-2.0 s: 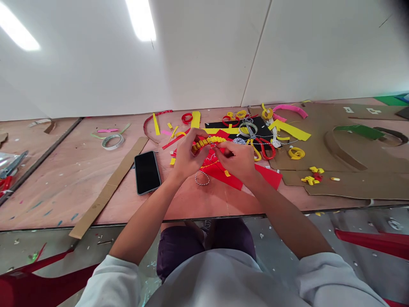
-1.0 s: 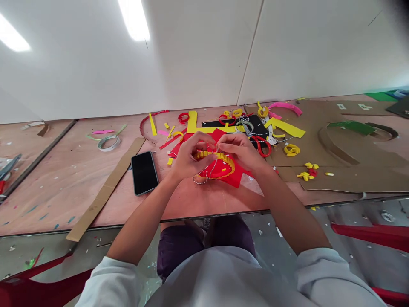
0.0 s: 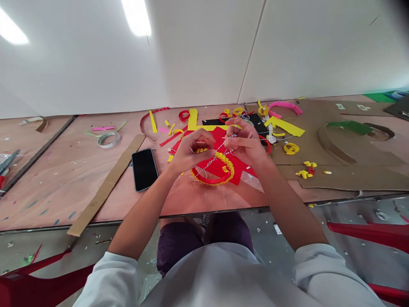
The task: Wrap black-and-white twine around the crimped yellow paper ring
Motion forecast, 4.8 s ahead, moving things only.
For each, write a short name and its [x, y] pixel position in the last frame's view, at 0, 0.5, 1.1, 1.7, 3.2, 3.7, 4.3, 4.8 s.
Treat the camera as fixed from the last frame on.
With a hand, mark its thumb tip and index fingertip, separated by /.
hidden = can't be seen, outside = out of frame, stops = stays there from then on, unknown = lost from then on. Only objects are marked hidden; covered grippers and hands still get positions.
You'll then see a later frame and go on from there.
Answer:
crimped yellow and red paper ring: [213, 166] [212, 163] [215, 164] [214, 168] [210, 162] [212, 167] [211, 163] [209, 158]
black-and-white twine: [212, 161] [206, 156] [206, 158] [204, 161] [205, 157] stops
left hand: [220, 154]/[213, 147] [212, 139]/[205, 139] [209, 138]/[202, 137] [208, 139]/[202, 137] [204, 134]/[196, 133] [211, 140]/[203, 139] [210, 140]/[202, 138] [206, 139]/[198, 136]
right hand: [228, 140]/[229, 125] [218, 138]/[218, 134] [211, 157]/[207, 146] [208, 167]/[221, 163] unknown

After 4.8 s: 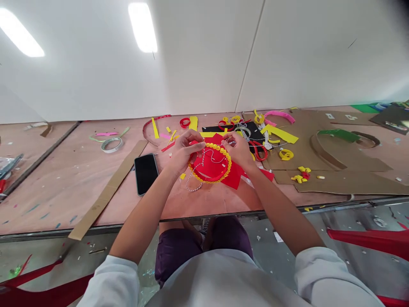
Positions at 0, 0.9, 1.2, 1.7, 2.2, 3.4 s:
crimped yellow and red paper ring: [210, 163] [205, 153] [206, 152] [207, 150] [201, 151] [196, 149]
black-and-white twine: [204, 160] [201, 160] [200, 160] [198, 165] [200, 163] [255, 150]
left hand: [207, 145]/[200, 142] [202, 137]/[191, 137] [200, 135]/[188, 136] [207, 141]/[195, 140] [203, 142]/[194, 140] [186, 129]/[175, 131]
right hand: [222, 141]/[223, 140] [207, 161]/[207, 164] [230, 145]/[230, 158] [203, 155]/[199, 152] [211, 150]/[212, 157] [387, 157]/[350, 170]

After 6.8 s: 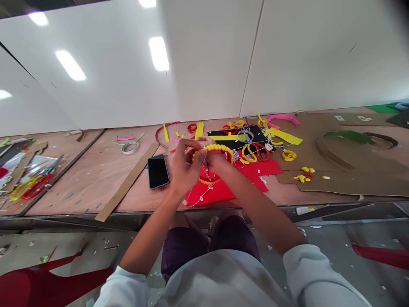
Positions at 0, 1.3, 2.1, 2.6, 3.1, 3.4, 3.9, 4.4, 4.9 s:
crimped yellow and red paper ring: [213, 160] [185, 144] [177, 138] [180, 135] [200, 147] [205, 143] [195, 141] [195, 142] [198, 146]
black-and-white twine: [207, 187] [193, 188] [193, 171] [188, 169] [193, 161] [193, 166] [216, 161] [212, 174] [207, 175]
left hand: [207, 149]/[199, 149] [170, 124]/[162, 129] [165, 107]/[151, 120] [171, 107]/[154, 117] [193, 123]/[179, 128] [202, 123]/[188, 127] [186, 118]/[174, 124] [187, 120]/[176, 125] [191, 125]/[181, 129]
right hand: [193, 140]/[191, 153] [215, 161]/[220, 153] [185, 193]/[180, 185] [189, 187]/[190, 191] [208, 154]/[205, 154] [200, 152]/[198, 156] [251, 146]/[256, 156] [224, 164]/[229, 170] [189, 142]/[189, 141]

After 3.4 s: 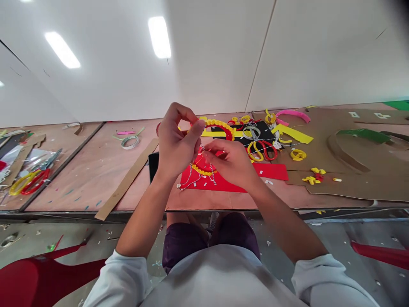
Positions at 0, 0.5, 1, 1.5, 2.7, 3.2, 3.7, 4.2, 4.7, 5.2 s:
crimped yellow and red paper ring: [212, 143] [200, 140] [200, 141] [203, 145] [190, 138] [198, 140] [192, 141] [186, 145] [193, 138] [206, 147]
black-and-white twine: [197, 168] [223, 164] [217, 176] [212, 178] [221, 164] [216, 168] [209, 167] [219, 161] [218, 179] [215, 181]
left hand: [209, 120]/[193, 124] [191, 114]/[177, 120] [191, 116]/[179, 122] [196, 121]/[184, 126] [178, 114]/[167, 120] [190, 115]/[177, 121] [185, 117]/[172, 123] [181, 121]/[168, 127] [186, 113]/[174, 116] [198, 126]/[188, 128]
right hand: [205, 152]/[202, 156] [264, 148]/[267, 158] [230, 164]/[235, 171] [193, 140]/[192, 139] [253, 145]/[248, 149] [223, 159]/[228, 162] [205, 164]/[209, 173] [250, 144]/[251, 152] [211, 173]/[219, 180] [200, 142]/[197, 140]

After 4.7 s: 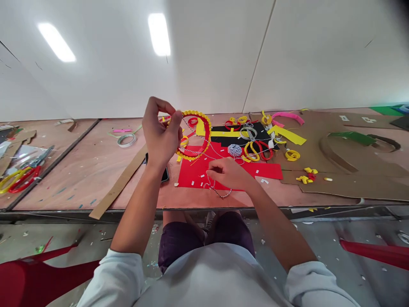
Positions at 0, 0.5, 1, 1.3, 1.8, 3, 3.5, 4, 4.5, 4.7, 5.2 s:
crimped yellow and red paper ring: [192, 136] [205, 145] [197, 141] [195, 139] [193, 135] [208, 139] [209, 142] [204, 145] [198, 135] [197, 133] [198, 142]
black-and-white twine: [216, 177] [213, 179] [212, 177] [217, 172] [226, 168] [219, 169] [217, 172] [221, 172] [232, 164] [270, 165] [239, 171]
left hand: [186, 111]/[174, 114] [198, 124]/[188, 126] [186, 118]/[176, 123] [181, 114]/[171, 118] [180, 114]/[172, 115] [199, 124]/[191, 125] [199, 126]/[192, 127] [195, 125]/[188, 126] [180, 117]/[173, 120] [178, 115]/[171, 118] [189, 125]/[185, 125]
right hand: [209, 172]/[217, 178] [199, 141]/[196, 139] [209, 151]/[214, 159] [219, 152]/[229, 159] [233, 169]/[245, 174] [216, 145]/[211, 146] [211, 151]/[206, 146] [217, 144]/[219, 145] [267, 125]/[270, 115] [276, 119]/[283, 111] [237, 151]/[238, 155]

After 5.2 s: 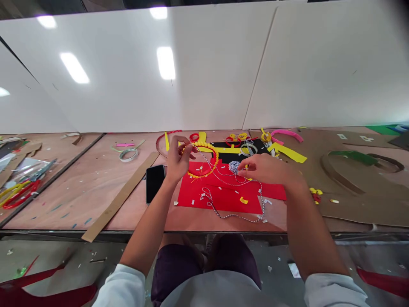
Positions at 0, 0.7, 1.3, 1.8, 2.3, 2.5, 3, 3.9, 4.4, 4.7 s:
crimped yellow and red paper ring: [200, 160] [205, 164] [203, 165] [205, 168] [204, 168] [201, 165] [201, 166] [199, 160] [196, 153] [199, 156]
black-and-white twine: [242, 192] [219, 196] [219, 200] [222, 198] [224, 197] [225, 194] [236, 193] [238, 189] [224, 190] [238, 187]
left hand: [192, 144]/[187, 144] [202, 150]/[194, 149] [200, 150]/[192, 150] [203, 153]/[195, 152] [202, 153]/[193, 151] [195, 148]/[186, 147] [193, 146]/[184, 146] stops
right hand: [238, 170]/[240, 174] [214, 165]/[211, 166] [218, 164]/[212, 163] [215, 163]/[209, 171] [217, 168]/[219, 172] [222, 167]/[224, 170] [239, 166]/[240, 166] [229, 158]/[233, 164] [210, 173]/[225, 181] [227, 162]/[232, 168]

